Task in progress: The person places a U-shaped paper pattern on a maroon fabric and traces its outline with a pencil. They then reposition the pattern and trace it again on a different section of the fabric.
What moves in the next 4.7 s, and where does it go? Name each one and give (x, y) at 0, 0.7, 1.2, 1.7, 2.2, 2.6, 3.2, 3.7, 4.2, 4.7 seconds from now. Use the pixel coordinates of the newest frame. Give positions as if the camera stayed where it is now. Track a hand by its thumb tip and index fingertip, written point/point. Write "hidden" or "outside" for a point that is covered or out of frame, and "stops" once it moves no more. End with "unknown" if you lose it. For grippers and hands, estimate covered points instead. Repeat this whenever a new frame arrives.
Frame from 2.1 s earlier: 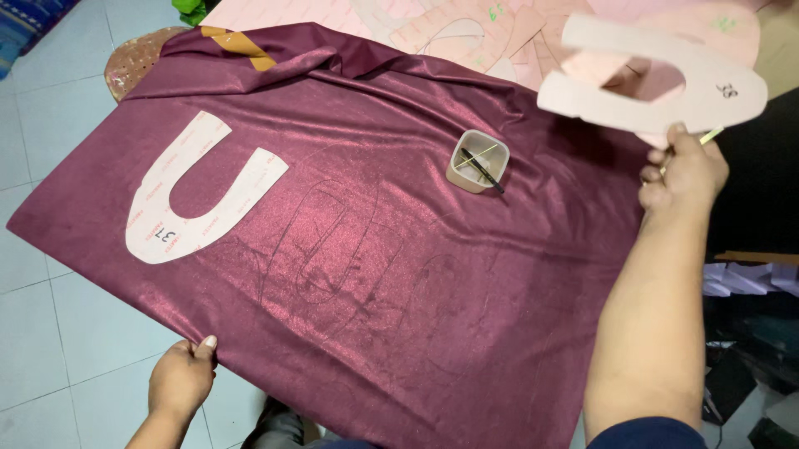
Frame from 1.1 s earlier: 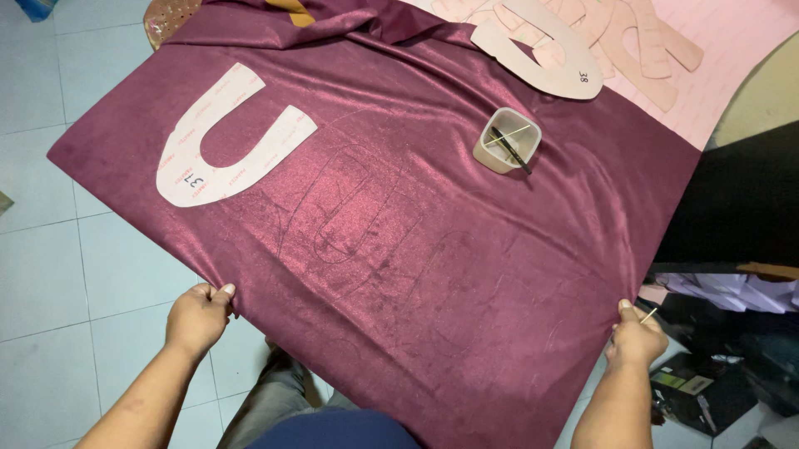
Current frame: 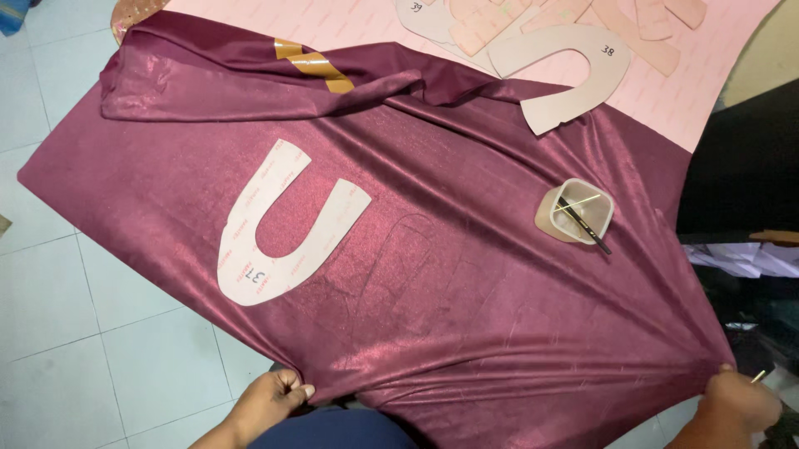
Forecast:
maroon fabric: (399, 231) (409, 240) (387, 255) (392, 226) (389, 231) (393, 235) (403, 235) (417, 239) (415, 234) (411, 220)
U-shaped paper pattern marked 37: (287, 224) (287, 224) (287, 224) (287, 224) (358, 283) (354, 291) stops
small plastic tub with pens: (576, 213) (602, 229) (546, 216) (553, 194) stops
thin yellowish pencil: (758, 377) (619, 245) (573, 244) (585, 228) (414, 241) (484, 242) (542, 367) (542, 362) hidden hidden
left hand: (313, 387)/(292, 404) (321, 262)/(311, 248) (331, 130)/(326, 116) (363, 64)/(350, 15) (351, 311)/(365, 275) (333, 285)/(337, 248) (241, 253)/(224, 217) (246, 255)/(228, 220) (262, 269)/(278, 234) (255, 269)/(265, 231)
right hand: (735, 366)/(735, 382) (603, 242)/(592, 247) (557, 239)/(548, 245) (569, 222)/(559, 225) (400, 250)/(408, 236) (466, 243)/(486, 227) (530, 361)/(564, 352) (530, 357)/(563, 347) (395, 315)/(418, 298) (573, 443)/outside

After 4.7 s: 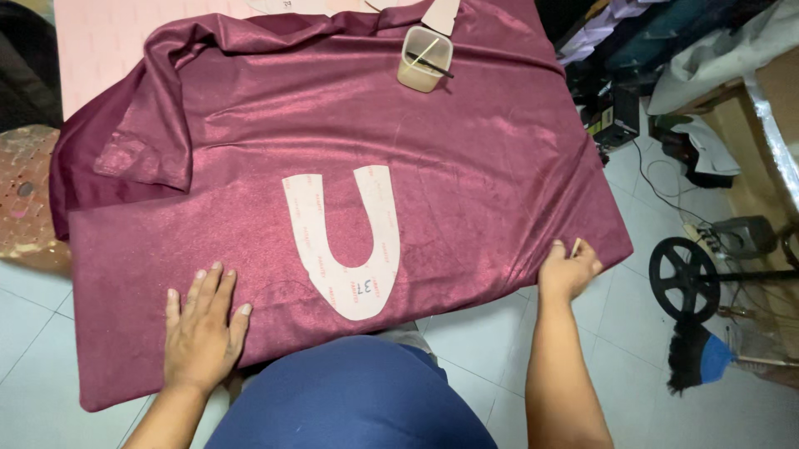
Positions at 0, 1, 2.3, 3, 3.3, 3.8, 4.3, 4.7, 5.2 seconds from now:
maroon fabric: (337, 181) (328, 172) (337, 183) (333, 179) (318, 183) (320, 196) (326, 211) (333, 203) (369, 177)
thin yellowish pencil: hidden (593, 275) (592, 285) (587, 250) (600, 203) (563, 109) (565, 88) hidden hidden
left hand: (246, 307)/(228, 273) (207, 303)/(187, 266) (107, 375)/(108, 390) (126, 354)/(91, 345) (195, 317)/(162, 297) (196, 337)/(142, 321) (197, 342)/(138, 334) (235, 313)/(203, 291) (273, 276)/(249, 255)
right hand: (559, 240)/(582, 240) (581, 255)/(574, 263) (574, 276)/(572, 278) (570, 244)/(596, 242) (583, 198)/(591, 207) (546, 110)/(545, 113) (544, 92)/(546, 97) (543, 135)/(545, 134) (411, 244)/(406, 221)

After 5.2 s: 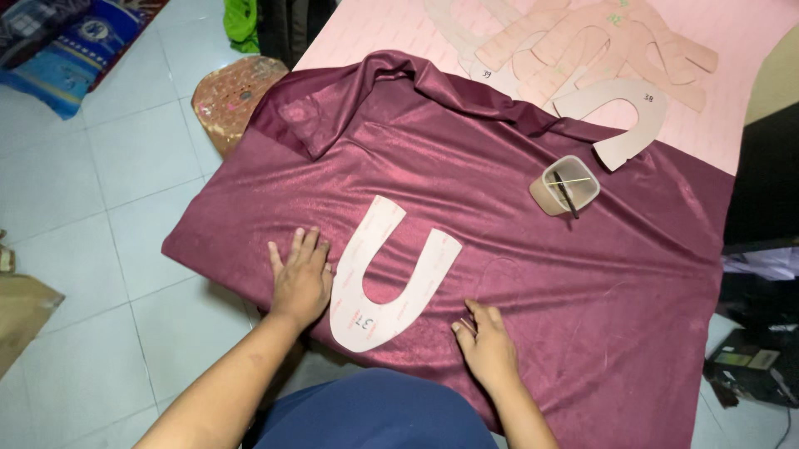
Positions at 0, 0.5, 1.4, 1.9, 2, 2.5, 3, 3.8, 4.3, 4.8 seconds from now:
maroon fabric: (462, 243) (432, 235) (411, 224) (411, 224) (411, 224) (411, 224) (411, 224) (412, 214) (447, 224) (441, 199)
U-shaped paper pattern marked 37: (390, 274) (390, 274) (390, 274) (390, 274) (390, 274) (386, 271) (500, 264) (412, 334) (416, 343) (415, 355)
thin yellowish pencil: hidden hidden (468, 336) (448, 322) (449, 321) hidden hidden (469, 369) hidden hidden
left hand: (333, 265)/(330, 238) (426, 195)/(438, 173) (356, 271)/(367, 237) (337, 301)/(350, 250) (337, 299)/(351, 249) (341, 291)/(353, 246) (336, 260)/(345, 225) (443, 228)/(461, 212) (355, 116)/(341, 89) (340, 32)/(352, 15)
right hand: (458, 324)/(469, 302) (452, 345)/(472, 322) (444, 337)/(462, 318) (427, 323)/(446, 299) (427, 325)/(446, 300) (431, 306)/(443, 298) (545, 353)/(540, 338) (457, 369)/(472, 361) (455, 384)/(470, 374) (455, 392)/(470, 388)

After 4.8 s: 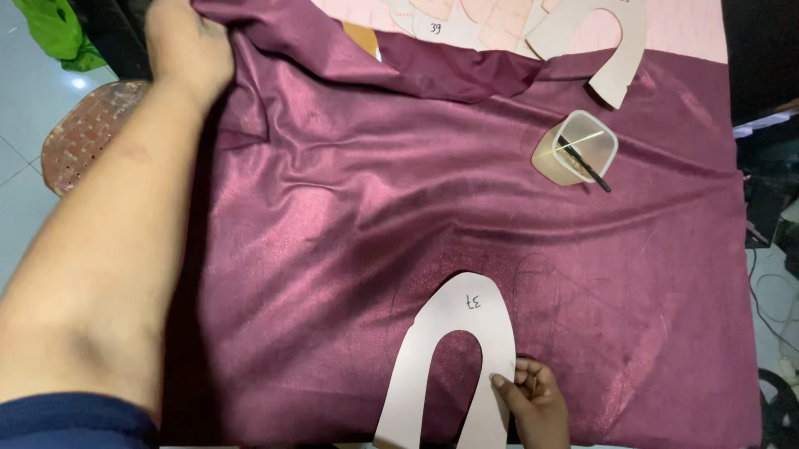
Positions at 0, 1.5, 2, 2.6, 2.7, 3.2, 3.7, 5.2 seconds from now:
maroon fabric: (456, 237) (478, 336) (481, 324) (475, 312) (474, 312) (467, 288) (469, 290) (478, 255)
U-shaped paper pattern marked 37: (452, 368) (484, 367) stops
strip of brown packing tape: (362, 40) (390, 227) (380, 222) (374, 218) (372, 218) (399, 205) (408, 205) (83, 130)
thin yellowish pencil: hidden hidden (478, 278) (468, 277) (469, 278) hidden hidden (574, 247)
left hand: (209, 20)/outside (470, 302)/(475, 274) (460, 262)/(450, 262) (455, 260)/(450, 258) (453, 260)/(449, 256) (402, 207)/(396, 209) (393, 181)/(384, 155) outside
right hand: (499, 379)/(510, 366) (471, 274)/(462, 269) (453, 273)/(457, 273) (458, 279)/(459, 265) (458, 279)/(455, 265) (468, 265)/(459, 259) (469, 256)/(463, 246) (557, 252)/(565, 260)

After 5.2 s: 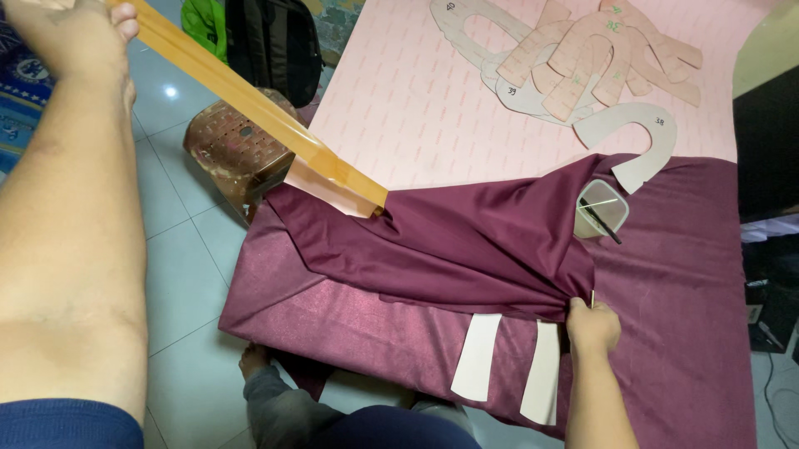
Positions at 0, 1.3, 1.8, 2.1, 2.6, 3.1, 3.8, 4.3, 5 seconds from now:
maroon fabric: (506, 287) (512, 295) (479, 283) stops
strip of brown packing tape: (260, 110) (136, 222) (313, 263) (336, 318) (395, 326) (640, 288) (776, 278) (683, 199) (736, 149)
thin yellowish pencil: (593, 299) hidden hidden hidden hidden outside outside outside (777, 260)
left hand: outside outside (454, 383)/(465, 377) (561, 411)/(576, 359) outside/(687, 405) outside outside/(567, 429) (790, 402)/(774, 378) outside
right hand: (577, 301)/(583, 311) (581, 282)/(577, 277) (642, 336)/(643, 323) (619, 378)/(617, 348) (646, 399)/(646, 396) outside outside outside (784, 232)/(764, 236)

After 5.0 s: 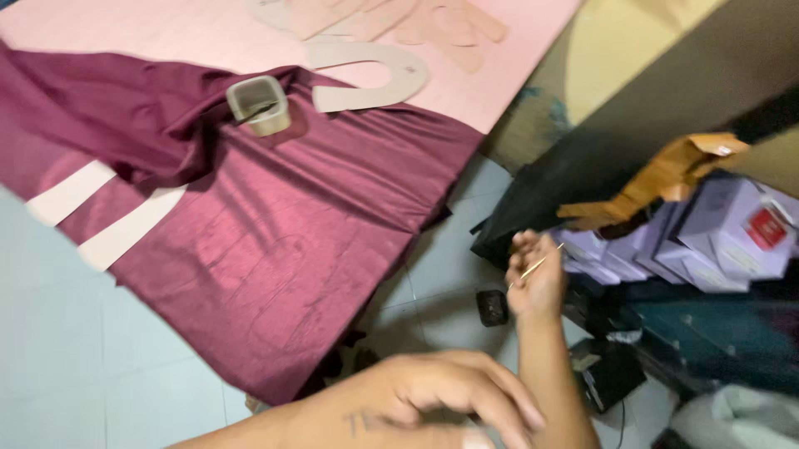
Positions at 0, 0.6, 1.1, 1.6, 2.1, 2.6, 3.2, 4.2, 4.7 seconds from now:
maroon fabric: (237, 206) (237, 206) (237, 206) (283, 172) (273, 200) (214, 193) (222, 151) (234, 173) (240, 185)
thin yellowish pencil: (537, 264) hidden hidden (335, 193) (314, 220) (271, 150) (269, 214) (340, 215) (384, 192)
right hand: (549, 235)/(530, 234) (349, 265)/(347, 267) (280, 238)/(280, 241) (321, 190)/(321, 188) (290, 212)/(325, 214) (257, 161)/(257, 169) (257, 199)/(274, 202) (326, 211)/(355, 204) (373, 187)/(404, 181)

